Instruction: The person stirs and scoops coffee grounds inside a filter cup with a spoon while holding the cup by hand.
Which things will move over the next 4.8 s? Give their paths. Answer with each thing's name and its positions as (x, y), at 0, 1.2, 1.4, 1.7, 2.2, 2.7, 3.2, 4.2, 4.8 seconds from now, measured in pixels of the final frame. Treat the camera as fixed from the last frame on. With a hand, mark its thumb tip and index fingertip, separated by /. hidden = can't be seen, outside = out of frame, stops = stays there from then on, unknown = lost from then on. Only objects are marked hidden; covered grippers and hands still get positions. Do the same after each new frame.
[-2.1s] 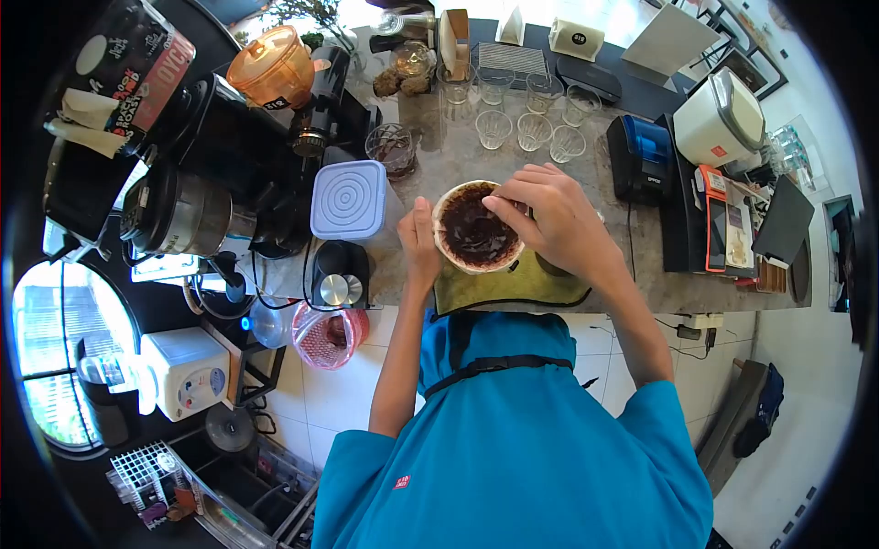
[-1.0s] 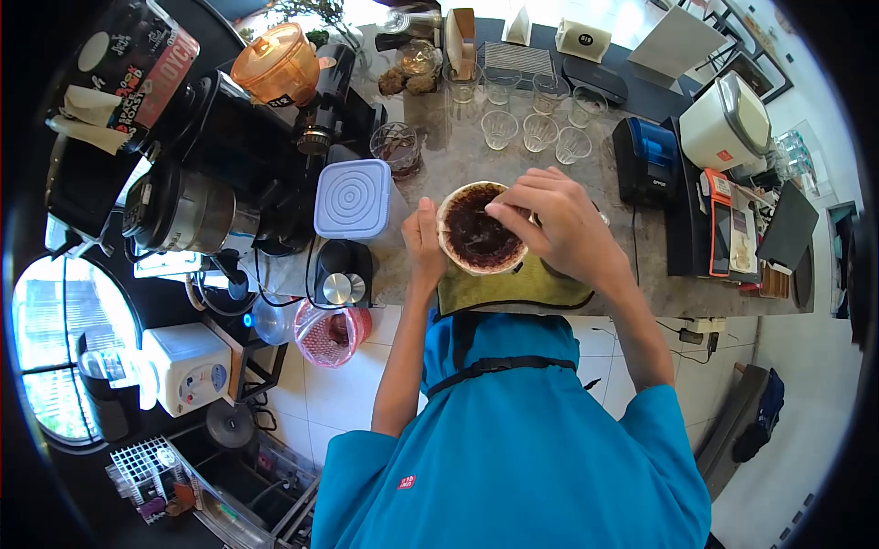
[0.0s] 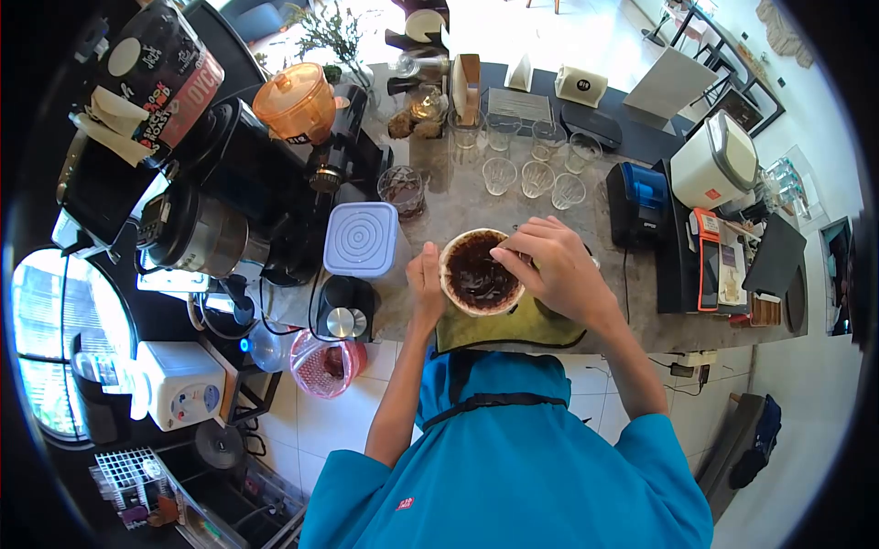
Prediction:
metal spoon: (494, 262) (493, 263) (494, 260) (492, 267) (519, 252) (522, 257) (525, 253) (519, 269) (509, 268)
right hand: (499, 258)/(511, 255) (500, 260)/(510, 258) (499, 259)/(509, 257) (498, 261)/(508, 259) (538, 237)/(540, 238) (562, 234)/(551, 242) (581, 238)/(563, 239) (570, 256)/(553, 254) (555, 256)/(542, 254)

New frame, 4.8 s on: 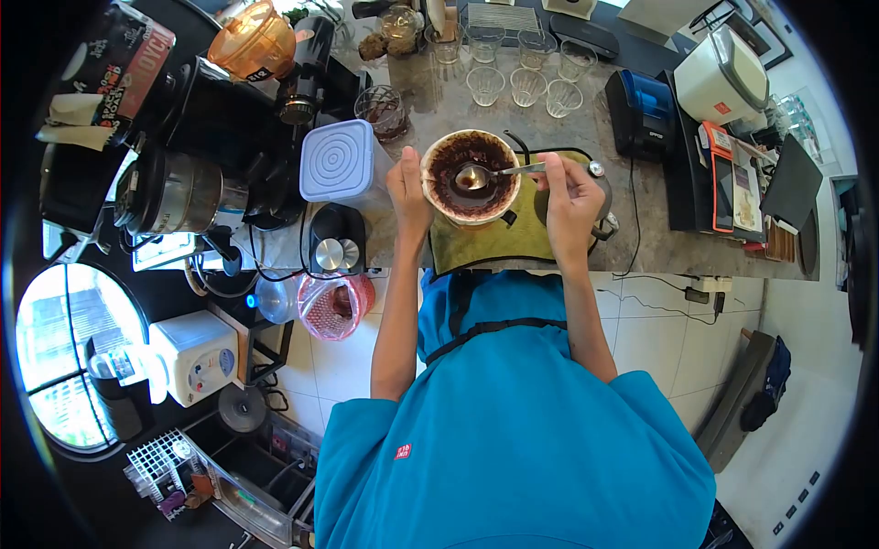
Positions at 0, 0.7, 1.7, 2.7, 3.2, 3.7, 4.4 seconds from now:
metal spoon: (500, 173) (511, 161) (519, 173) (504, 169) (505, 163) (504, 154) (502, 152)
right hand: (550, 156)/(537, 156) (573, 144)/(555, 143) (579, 173)/(565, 170) (546, 158)/(541, 159) (547, 146)/(541, 148) (551, 131)/(539, 136) (525, 121)/(522, 122)

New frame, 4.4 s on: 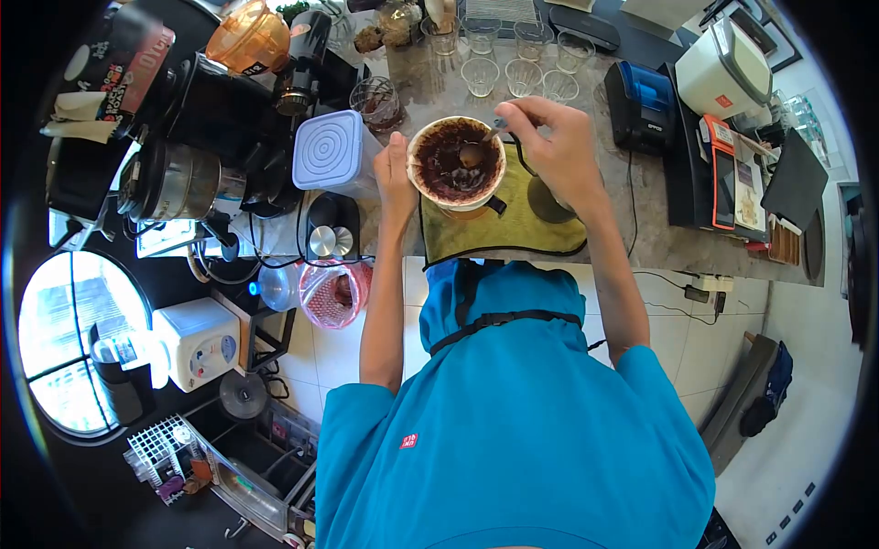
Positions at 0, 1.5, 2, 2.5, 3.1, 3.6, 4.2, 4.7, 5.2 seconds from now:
white coffee dripper with paper filter: (456, 163) (456, 162) (457, 163) (457, 164) (461, 166) (459, 166) (456, 147) (442, 136) (454, 164)
metal spoon: (485, 140) (479, 132) (485, 124) (482, 136) (483, 138) (491, 137) (494, 112) (500, 76) (501, 125)
left hand: (393, 134)/(410, 165) (394, 133)/(415, 165) (394, 135)/(412, 167) (394, 136)/(413, 168) (396, 140)/(415, 171) (395, 136)/(417, 167) (369, 118)/(401, 154) (346, 105)/(375, 145) (379, 136)/(406, 168)
right hand: (506, 109)/(506, 110) (487, 99)/(485, 113) (500, 92)/(500, 94) (488, 114)/(488, 117) (485, 118)/(496, 118) (514, 102)/(521, 125) (548, 86)/(553, 91) (592, 52)/(579, 58) (562, 101)/(552, 121)

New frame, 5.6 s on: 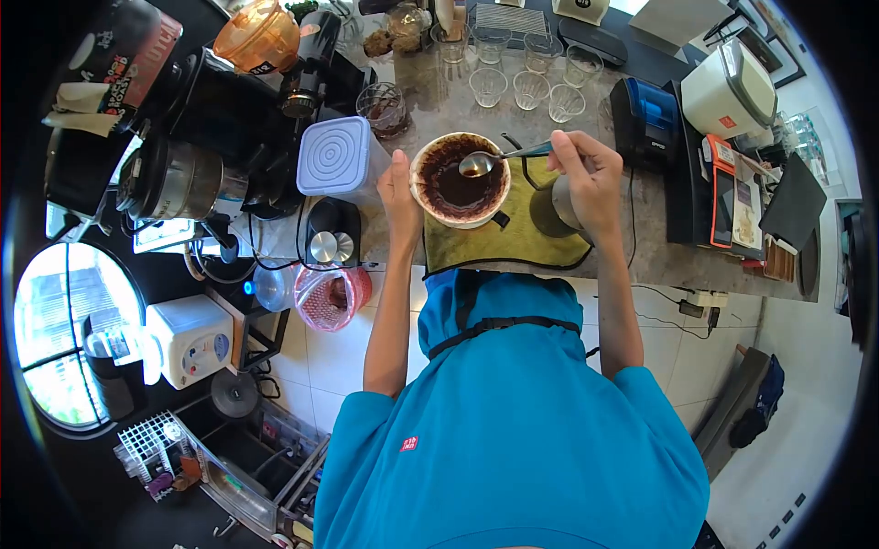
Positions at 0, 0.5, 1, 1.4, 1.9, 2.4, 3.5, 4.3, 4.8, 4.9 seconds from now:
right hand: (557, 134)/(549, 154) (525, 134)/(524, 149) (540, 121)/(535, 143) (528, 131)/(529, 152) (536, 128)/(535, 148) (545, 124)/(540, 150) (549, 129)/(547, 141) (509, 143)/(520, 159) (538, 118)/(537, 142) (541, 118)/(539, 138)

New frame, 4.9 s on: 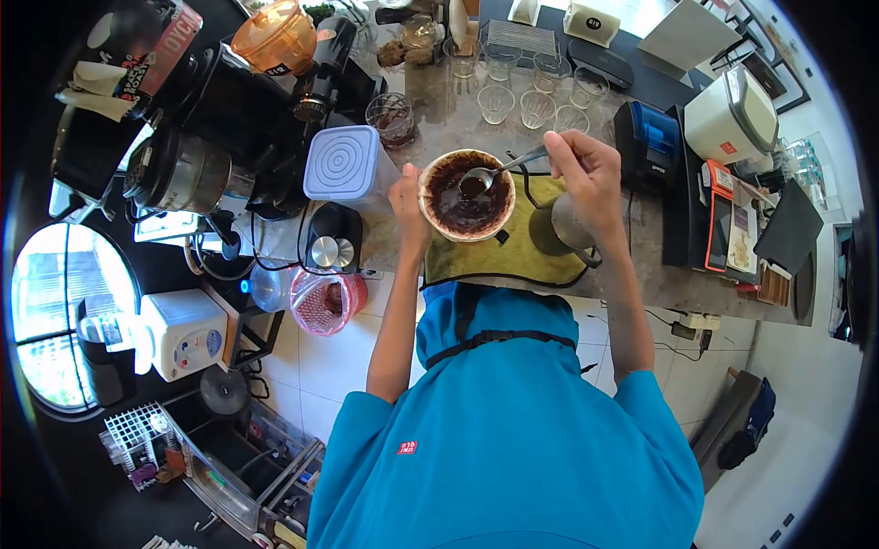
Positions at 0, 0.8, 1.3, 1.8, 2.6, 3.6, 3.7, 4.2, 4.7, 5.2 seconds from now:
white coffee dripper with paper filter: (467, 195) (468, 196) (467, 194) (466, 193) (462, 195) (446, 173) (444, 165) (428, 159) (425, 160) (453, 184)
metal spoon: (504, 167) (497, 179) (512, 165) (518, 177) (511, 181) (510, 154) (510, 140) (523, 125) (530, 132) (508, 164)
left hand: (406, 166)/(424, 194) (410, 167)/(430, 191) (404, 162)/(435, 188) (396, 166)/(431, 182) (482, 244)/(440, 190) (473, 210)/(443, 162) (473, 209)/(446, 154) (466, 210)/(445, 155) (462, 210)/(441, 158) (475, 215)/(448, 169)
right hand: (546, 139)/(543, 158) (524, 148)/(528, 173) (569, 145)/(562, 164) (571, 185)/(568, 192) (550, 178)/(552, 184) (550, 136)/(551, 141) (561, 118)/(557, 134) (585, 81)/(573, 103) (589, 90)/(580, 101) (528, 139)/(538, 146)

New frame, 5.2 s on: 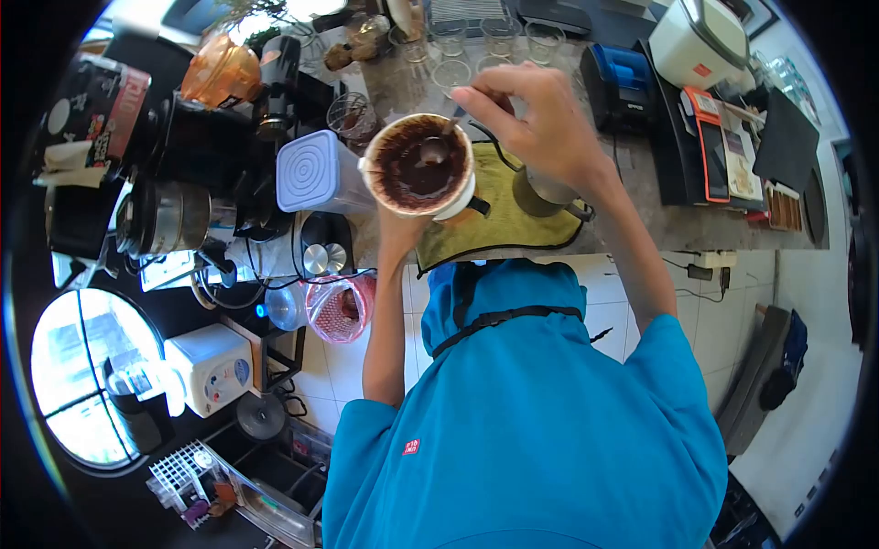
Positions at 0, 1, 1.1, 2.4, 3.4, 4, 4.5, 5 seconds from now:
white coffee dripper with paper filter: (419, 166) (434, 169) stops
metal spoon: (448, 129) (425, 149) (421, 151) (434, 152) (437, 155) (441, 159) (433, 155) (437, 172)
left hand: (447, 191)/(412, 152) (466, 194)/(430, 151) (465, 192)/(430, 149) (465, 194)/(435, 155) stops
right hand: (459, 98)/(477, 103) (432, 139)/(450, 138) (425, 147)/(442, 145) (433, 146)/(451, 143) (436, 152)/(450, 147) (442, 150)/(461, 146) (433, 148)/(450, 147) (438, 162)/(454, 159)

